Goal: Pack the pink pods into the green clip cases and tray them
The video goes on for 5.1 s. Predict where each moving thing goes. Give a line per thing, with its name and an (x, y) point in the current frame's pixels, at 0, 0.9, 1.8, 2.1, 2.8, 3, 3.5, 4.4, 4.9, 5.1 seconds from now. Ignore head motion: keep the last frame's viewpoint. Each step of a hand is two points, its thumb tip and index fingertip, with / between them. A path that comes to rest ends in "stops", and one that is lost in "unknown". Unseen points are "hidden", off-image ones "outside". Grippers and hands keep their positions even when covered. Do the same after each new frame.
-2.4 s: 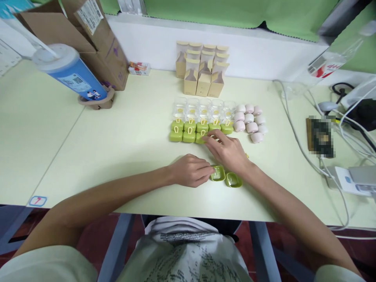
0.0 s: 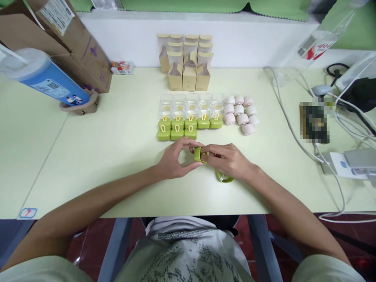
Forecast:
green clip case: (199, 154) (201, 148) (205, 152) (203, 158) (202, 157) (209, 146) (205, 135) stops
green clip case: (224, 175) (224, 175) (224, 175) (224, 175) (224, 175) (224, 175) (224, 175) (225, 175) (209, 161) (200, 154)
small yellow loop: hidden (200, 148) (196, 147) (196, 151) (195, 150) (199, 142) (206, 128) stops
small yellow loop: (233, 153) (233, 153) (233, 153) (233, 153) (233, 153) (233, 153) (233, 153) (233, 153) (222, 147) (215, 151)
left hand: (203, 165)/(199, 146) (201, 161)/(194, 145) (194, 150)/(197, 146) (195, 151)/(192, 154) (193, 150)/(191, 153) (194, 147)/(193, 148) (195, 153)/(196, 154) (209, 183)/(221, 178) (207, 170)/(207, 168) (200, 161)/(205, 149)
right hand: (206, 157)/(203, 161) (209, 147)/(204, 146) (202, 155)/(201, 144) (201, 159)/(201, 151) (201, 159)/(201, 150) (208, 145)/(206, 138) (213, 139)/(205, 136) (229, 137)/(230, 137) (221, 149)/(223, 149) (214, 156)/(218, 152)

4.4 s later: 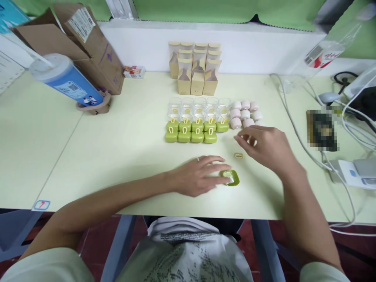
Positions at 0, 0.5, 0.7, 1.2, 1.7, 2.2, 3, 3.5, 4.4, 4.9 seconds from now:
green clip case: (231, 178) (215, 163) (207, 156) (205, 154) (206, 159) (207, 155) (202, 149) (205, 153) (202, 155) (205, 155)
small yellow loop: (239, 156) (228, 150) (222, 153) (208, 153) hidden hidden hidden (203, 160) (212, 155) (215, 153)
left hand: (215, 185)/(227, 180) (212, 172)/(212, 170) (206, 163)/(211, 151) (207, 162)/(208, 147) (211, 169)/(210, 148) (211, 167)/(205, 146) (208, 159)/(194, 148) (203, 152)/(200, 149) (213, 170)/(203, 142) (215, 169)/(210, 147)
right hand: (235, 140)/(236, 140) (227, 152)/(229, 152) (221, 158)/(225, 154) (212, 157)/(209, 162) (211, 162)/(209, 163) (213, 160)/(208, 162) (212, 161)/(198, 156) (203, 163)/(203, 153) (210, 155)/(211, 156) (214, 154)/(215, 156)

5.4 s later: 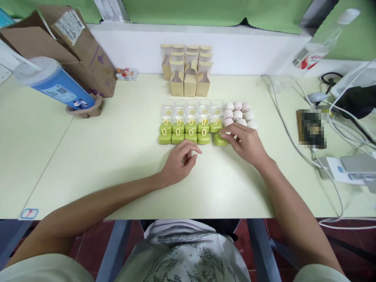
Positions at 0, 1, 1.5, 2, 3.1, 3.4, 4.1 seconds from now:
pink pod: (247, 134) (247, 134) (247, 134) (247, 134) (247, 134) (246, 135) (227, 141)
small yellow loop: (212, 145) (218, 131) stops
left hand: (195, 155)/(200, 155) (165, 146)/(159, 133) (156, 134)/(153, 129) (147, 120)/(144, 119) (154, 124)/(148, 112) (156, 124)/(151, 116) (163, 141)/(168, 139)
right hand: (223, 134)/(221, 134) (220, 140)/(216, 137) (275, 108)/(264, 113) (283, 106)/(274, 121) (254, 112)/(256, 104) (250, 116)/(252, 122) (221, 140)/(220, 129)

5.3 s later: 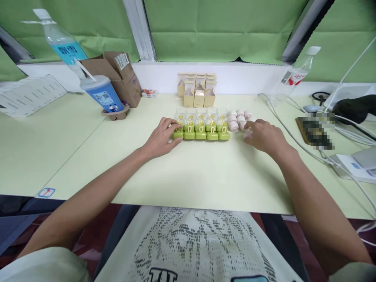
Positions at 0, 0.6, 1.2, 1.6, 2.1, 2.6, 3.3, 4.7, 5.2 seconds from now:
green clip case: (224, 136) (221, 133) (222, 135) (224, 135) (224, 139) (227, 143) (224, 141) (222, 135) (226, 144)
green clip case: (189, 128) (189, 128) (189, 128) (189, 128) hidden hidden hidden (191, 128) (192, 135)
small yellow loop: (213, 129) (213, 129) (213, 129) (213, 129) (213, 129) (213, 129) (213, 129) (212, 130) (215, 138)
left hand: (182, 138)/(183, 128) (187, 134)/(189, 126) (187, 139)/(190, 130) (188, 137)/(189, 125) (200, 139)/(199, 127) (202, 141)/(202, 129) (204, 140)/(203, 130) (198, 136)/(197, 125) (196, 140)/(198, 128)
right hand: (249, 136)/(247, 129) (214, 134)/(213, 125) (214, 133)/(213, 126) (213, 133)/(217, 122) (223, 128)/(218, 129) (225, 132)/(219, 131) (224, 131)/(219, 132) (212, 135)/(210, 124) (207, 139)/(203, 126)

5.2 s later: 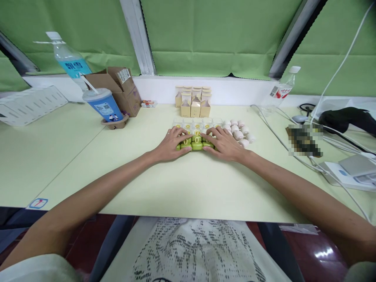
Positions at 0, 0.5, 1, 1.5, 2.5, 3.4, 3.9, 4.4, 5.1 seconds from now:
green clip case: (208, 145) (210, 150) (217, 174) stops
green clip case: (221, 153) (225, 163) (230, 176) (234, 180) stops
green clip case: (197, 145) (198, 151) (203, 176) stops
green clip case: (186, 145) (187, 150) (189, 175) stops
green clip case: hidden hidden (180, 162) (174, 158) (196, 154) (202, 151) stops
green clip case: (188, 145) (189, 154) (191, 165) stops
green clip case: (197, 137) (199, 144) (203, 165) stops
green clip case: (209, 144) (211, 153) (215, 165) (218, 166) stops
pink pod: (244, 143) (244, 143) (244, 143) (242, 143) (206, 157) (204, 160) (205, 159) (205, 157) (204, 154)
small yellow loop: (210, 147) (214, 156) (217, 167) stops
left hand: (193, 148)/(195, 137) (195, 155)/(198, 143) (195, 179)/(201, 155) (177, 165)/(187, 150) (201, 171)/(201, 147) (200, 159)/(205, 144) (200, 154)/(206, 143) (201, 152)/(207, 144) (201, 151)/(208, 143)
right hand: (203, 148)/(200, 135) (203, 155)/(200, 142) (213, 178)/(211, 151) (241, 145)/(241, 138) (210, 159)/(204, 151) (198, 166)/(196, 153) (201, 163)/(198, 153) (200, 161)/(197, 151) (200, 157)/(198, 149)

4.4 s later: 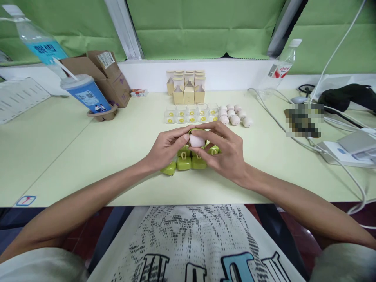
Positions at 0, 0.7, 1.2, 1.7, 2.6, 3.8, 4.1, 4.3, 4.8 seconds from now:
green clip case: (196, 135) (196, 134) (194, 134) (192, 133) (196, 137) (168, 129) (166, 128) (167, 127) (169, 124)
left hand: (193, 136)/(200, 128) (194, 135)/(202, 126) (186, 138)/(195, 123) (193, 144)/(192, 126) (194, 147)/(199, 128) (172, 134)/(172, 120) (172, 132)/(168, 122) (172, 130)/(166, 123) (173, 126)/(168, 122)
right hand: (193, 146)/(189, 135) (193, 142)/(189, 132) (195, 143)/(187, 127) (195, 145)/(188, 128) (194, 150)/(191, 127) (217, 127)/(208, 125) (213, 133)/(204, 134) (216, 131)/(206, 132) (217, 129)/(208, 131)

